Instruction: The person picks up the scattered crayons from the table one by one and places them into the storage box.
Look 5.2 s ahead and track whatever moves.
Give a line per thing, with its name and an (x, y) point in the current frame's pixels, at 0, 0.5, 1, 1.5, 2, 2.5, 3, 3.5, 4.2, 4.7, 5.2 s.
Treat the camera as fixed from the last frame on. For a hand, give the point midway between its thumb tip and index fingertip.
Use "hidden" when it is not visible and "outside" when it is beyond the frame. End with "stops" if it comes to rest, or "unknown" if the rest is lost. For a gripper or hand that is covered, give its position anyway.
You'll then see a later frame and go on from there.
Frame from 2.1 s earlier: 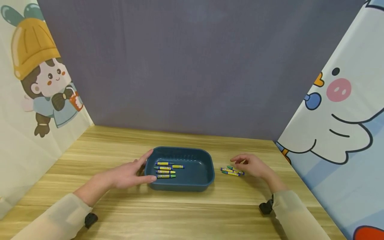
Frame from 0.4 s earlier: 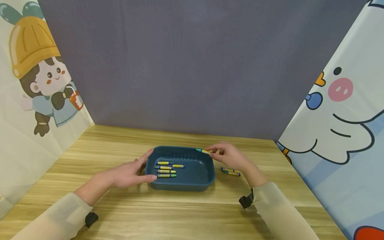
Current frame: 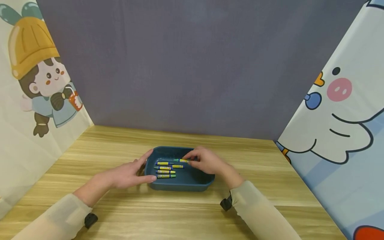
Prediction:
green crayon with yellow wrapper: (182, 161) (179, 166) (179, 169) stops
yellow crayon with yellow wrapper: (230, 170) (230, 170) (230, 170) (230, 170) (230, 170) (230, 170) (229, 170) (230, 170) (213, 157) (188, 165) (181, 170)
right hand: (187, 163) (183, 168) (184, 170) (183, 170) (187, 157) (223, 161) (231, 172) (231, 172) (216, 159) (190, 167) (183, 171)

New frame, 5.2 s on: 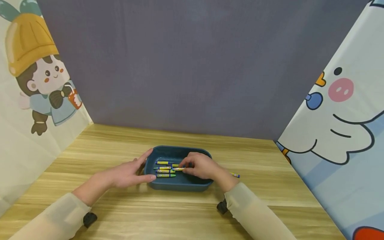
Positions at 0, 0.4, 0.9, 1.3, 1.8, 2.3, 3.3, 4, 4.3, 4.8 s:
dark teal crayon with yellow wrapper: (233, 175) (233, 175) (233, 175) (233, 175) (233, 175) (233, 175) (230, 171) (201, 157) (185, 165) (183, 176)
right hand: (182, 171) (182, 175) (183, 176) (183, 176) (195, 155) (230, 170) (233, 173) (204, 159) (189, 166) (186, 177)

